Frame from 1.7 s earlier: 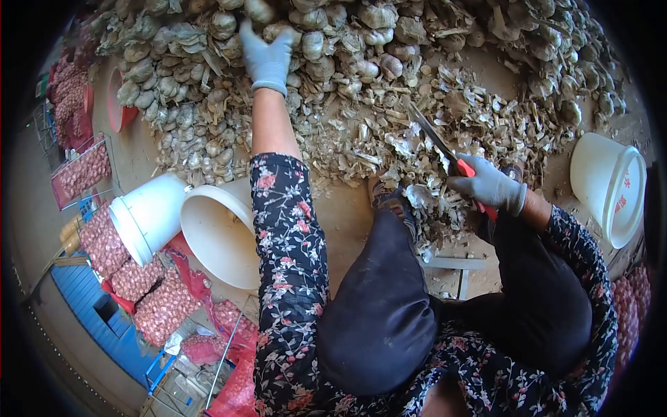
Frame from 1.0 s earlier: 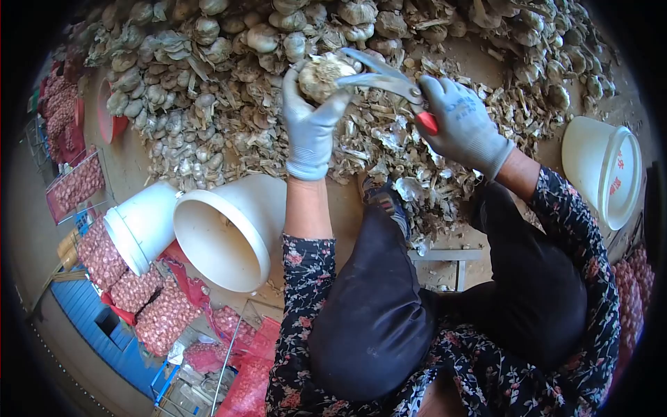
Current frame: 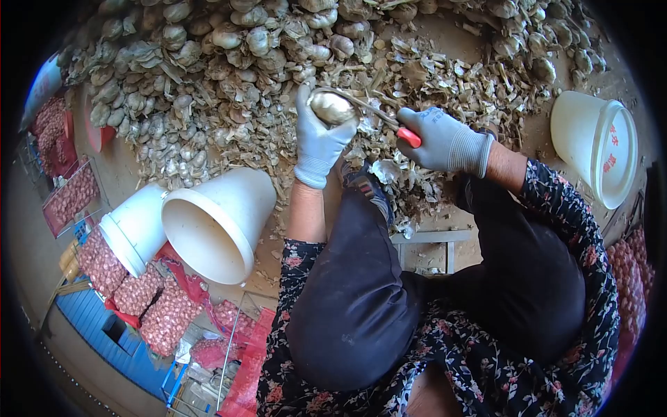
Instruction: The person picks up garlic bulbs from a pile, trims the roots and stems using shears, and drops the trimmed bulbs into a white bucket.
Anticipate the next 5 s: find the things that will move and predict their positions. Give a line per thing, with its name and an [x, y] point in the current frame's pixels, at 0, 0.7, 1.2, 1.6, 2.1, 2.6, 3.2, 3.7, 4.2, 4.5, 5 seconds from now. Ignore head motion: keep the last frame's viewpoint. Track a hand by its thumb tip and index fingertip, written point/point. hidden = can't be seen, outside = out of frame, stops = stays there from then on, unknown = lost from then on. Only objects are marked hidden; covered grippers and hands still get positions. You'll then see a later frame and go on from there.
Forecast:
red-handled shears: [392, 123] [370, 112] [413, 116] [406, 111] [353, 82] [394, 121] [388, 110] [394, 121] [407, 116] [405, 107] [407, 107]
garlic bulb: [331, 106] [314, 117] [193, 227] hidden hidden hidden hidden hidden hidden hidden hidden
garlic bulb: [226, 39] [226, 39] [226, 39] [228, 35] [269, 84] [311, 86] [319, 104] [345, 122] hidden hidden hidden
garlic bulb: [257, 41] [257, 41] [257, 41] [257, 41] [257, 41] [257, 41] [257, 41] [257, 41] [257, 41] [271, 53] [321, 83]
left hand: [356, 114]/[323, 81] [272, 121]/[311, 95] [186, 217]/[170, 207] [246, 37]/[218, 27] [299, 91]/[266, 68] [291, 99]/[294, 74] [336, 120]/[310, 79] [352, 138]/[341, 104] [244, 91]/[215, 77] [285, 55]/[265, 48] [327, 100]/[311, 67]
right hand: [402, 143]/[410, 129] [381, 131]/[385, 96] [415, 133]/[426, 124] [410, 129]/[422, 118] [369, 103]/[374, 72] [403, 141]/[411, 124] [402, 130]/[406, 98] [410, 142]/[417, 127] [414, 129]/[425, 120] [410, 124]/[420, 109] [410, 122]/[421, 112]

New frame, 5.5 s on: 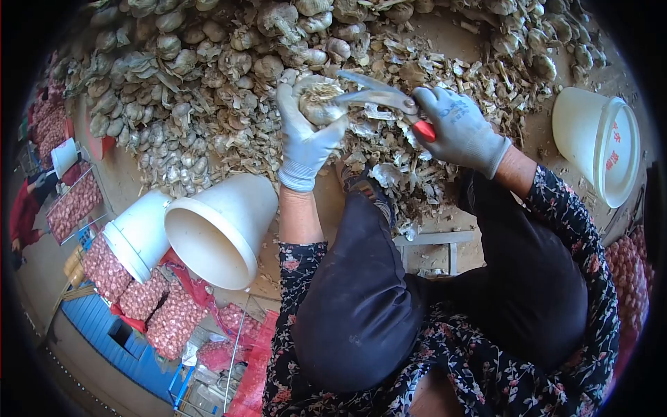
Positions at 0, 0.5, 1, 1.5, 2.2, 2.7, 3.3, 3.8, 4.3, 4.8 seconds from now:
red-handled shears: [405, 104] [399, 124] [411, 111] [390, 82] [384, 102] [390, 97] [375, 109] [386, 108] [397, 109] [417, 102]
garlic bulb: [320, 102] [331, 122] hidden hidden hidden hidden hidden hidden hidden hidden
garlic bulb: hidden hidden hidden [299, 60] [316, 83] [312, 87] [312, 90] [301, 82] [187, 261] hidden
left hand: [341, 115]/[297, 71] [347, 140]/[285, 84] [256, 49]/[218, 51] [326, 92]/[290, 31] [342, 102]/[300, 50] [335, 98]/[290, 65] [345, 94]/[282, 71] [309, 93]/[296, 73] [194, 237]/[185, 228] outside
right hand: [418, 129]/[422, 101] [412, 140]/[420, 126] [416, 130]/[428, 119] [402, 111]/[411, 84] [399, 126]/[406, 97] [402, 121]/[412, 89] [388, 132]/[400, 109] [396, 134]/[406, 112] [399, 139]/[409, 125] [418, 127]/[429, 112]

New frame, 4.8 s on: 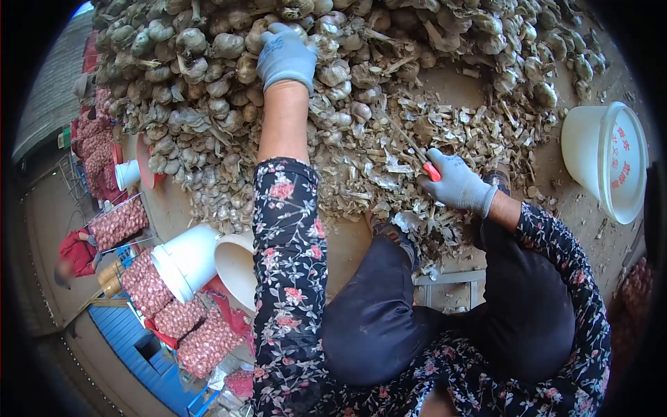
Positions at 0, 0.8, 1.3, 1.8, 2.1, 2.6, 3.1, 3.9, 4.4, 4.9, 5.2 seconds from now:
red-handled shears: [421, 157] [396, 136] [412, 173] [414, 183] [441, 171] [454, 160] [438, 173] [446, 168] [424, 187] [448, 168] [530, 159]
garlic bulb: [295, 34] [339, 127] [326, 142] [269, 201] hidden hidden hidden hidden hidden hidden hidden
garlic bulb: hidden hidden hidden hidden hidden [417, 167] [386, 161] [362, 167] [357, 175] [242, 261] hidden
left hand: [311, 43]/[279, 34] [364, 139]/[336, 107] [333, 156]/[325, 123] [278, 212]/[267, 191] [248, 229]/[233, 223] [421, 175]/[411, 159] [408, 183]/[389, 143] [376, 185]/[363, 148] [331, 166]/[359, 158] [228, 256]/[240, 242] [195, 256]/[194, 255]
right hand: [422, 180]/[433, 165] [409, 159]/[418, 134] [409, 201]/[413, 176] [418, 208]/[425, 207] [442, 194]/[450, 196] [455, 182]/[464, 179] [451, 192]/[454, 163] [447, 191]/[451, 181] [425, 214]/[427, 188] [451, 192]/[457, 187] [523, 181]/[528, 180]

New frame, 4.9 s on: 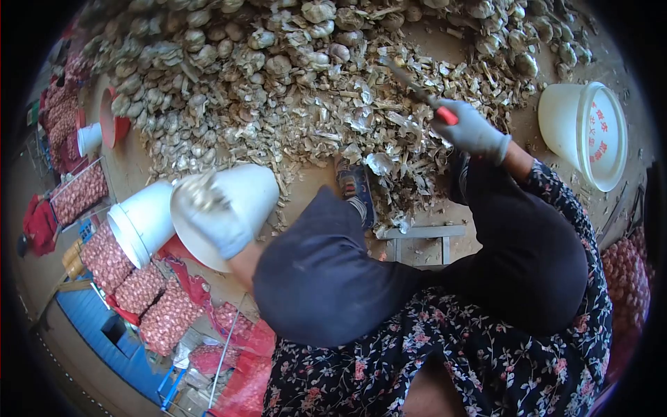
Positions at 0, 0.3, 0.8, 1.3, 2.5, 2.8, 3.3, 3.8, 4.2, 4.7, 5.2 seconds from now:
red-handled shears: [429, 102] [514, 100] [484, 84] [420, 64] [462, 141] [478, 139] [543, 53] [446, 21] [425, 43] [406, 50] [386, 62]
garlic bulb: hidden hidden hidden hidden hidden hidden hidden outside outside [337, 37] [332, 62]
heap of garlic husks and trimmings: [375, 115] [375, 115] [375, 115] [408, 129] [461, 212] stops
left hand: [184, 187]/[200, 172] [150, 199]/[148, 200] [300, 134]/[276, 148] [363, 83]/[340, 79] [451, 226]/[438, 227] [444, 197]/[440, 200] [417, 121]/[418, 123] outside outside [361, 50]/[305, 9] [355, 73]/[312, 31]
right hand: [433, 125]/[438, 123] [507, 120]/[512, 121] [486, 101]/[493, 93] [431, 70]/[435, 66] [448, 171]/[446, 166] [486, 155]/[490, 145] [537, 80]/[538, 87] [446, 47]/[455, 53] [430, 61]/[435, 52] [427, 74]/[422, 42] [403, 80]/[402, 50]

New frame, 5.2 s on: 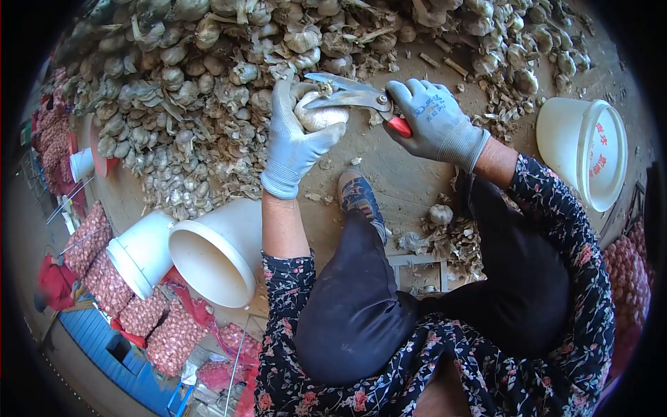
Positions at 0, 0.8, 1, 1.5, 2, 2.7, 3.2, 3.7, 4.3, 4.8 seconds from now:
red-handled shears: [379, 101] [391, 115] [391, 118] [391, 132] [411, 132] [414, 139] [371, 126] [378, 137] [386, 140] [424, 123]
garlic bulb: [321, 112] [326, 113] [329, 119] [334, 122] [237, 187] hidden hidden hidden hidden hidden
garlic bulb: hidden hidden hidden hidden hidden [236, 96] [295, 130] [318, 137] [316, 136] [179, 274]
left hand: [346, 124]/[296, 74] [296, 102]/[323, 92] [291, 104]/[331, 103] [302, 104]/[333, 110] [216, 196]/[226, 171] [247, 103]/[219, 91] [314, 151]/[284, 105] [336, 148]/[320, 116] [329, 161]/[319, 125] [188, 262]/[172, 257]
right hand: [398, 122]/[397, 87] [403, 132]/[406, 98] [404, 134]/[407, 100] [405, 151]/[410, 127] [424, 150]/[429, 139] [426, 154]/[430, 143] [387, 143]/[390, 117] [395, 156]/[396, 135] [395, 166]/[394, 134] [427, 144]/[435, 138]

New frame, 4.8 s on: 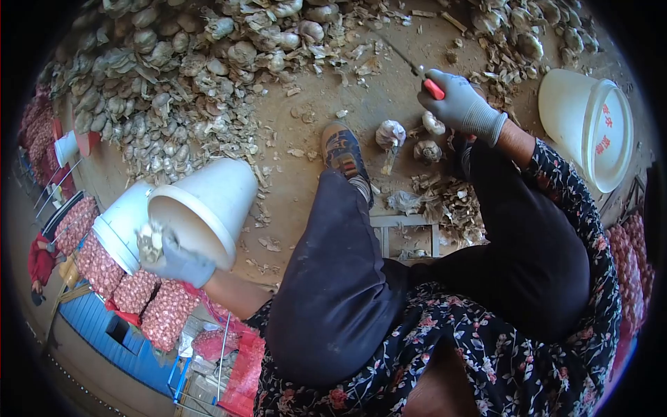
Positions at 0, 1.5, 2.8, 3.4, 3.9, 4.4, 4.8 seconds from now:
red-handled shears: [417, 71] [413, 98] [439, 110] [421, 81] [400, 94] [392, 91] [403, 104]
purplish garlic bulb: [390, 134] [333, 76] hidden hidden hidden hidden hidden
small garlic bulb: [434, 122] [434, 122] [434, 122] [340, 93] [345, 84] [333, 79] [311, 72]
left hand: [160, 229]/[145, 226] [308, 88]/[325, 60] [359, 125]/[357, 118] [344, 108]/[334, 83] [356, 104]/[333, 70] [350, 103]/[328, 70] [305, 86]/[308, 57]
right hand: [420, 94]/[430, 88] [425, 119]/[427, 95] [434, 124]/[438, 127] [423, 100]/[427, 93] [417, 111]/[419, 90] [412, 109]/[413, 87] [410, 131]/[413, 111]

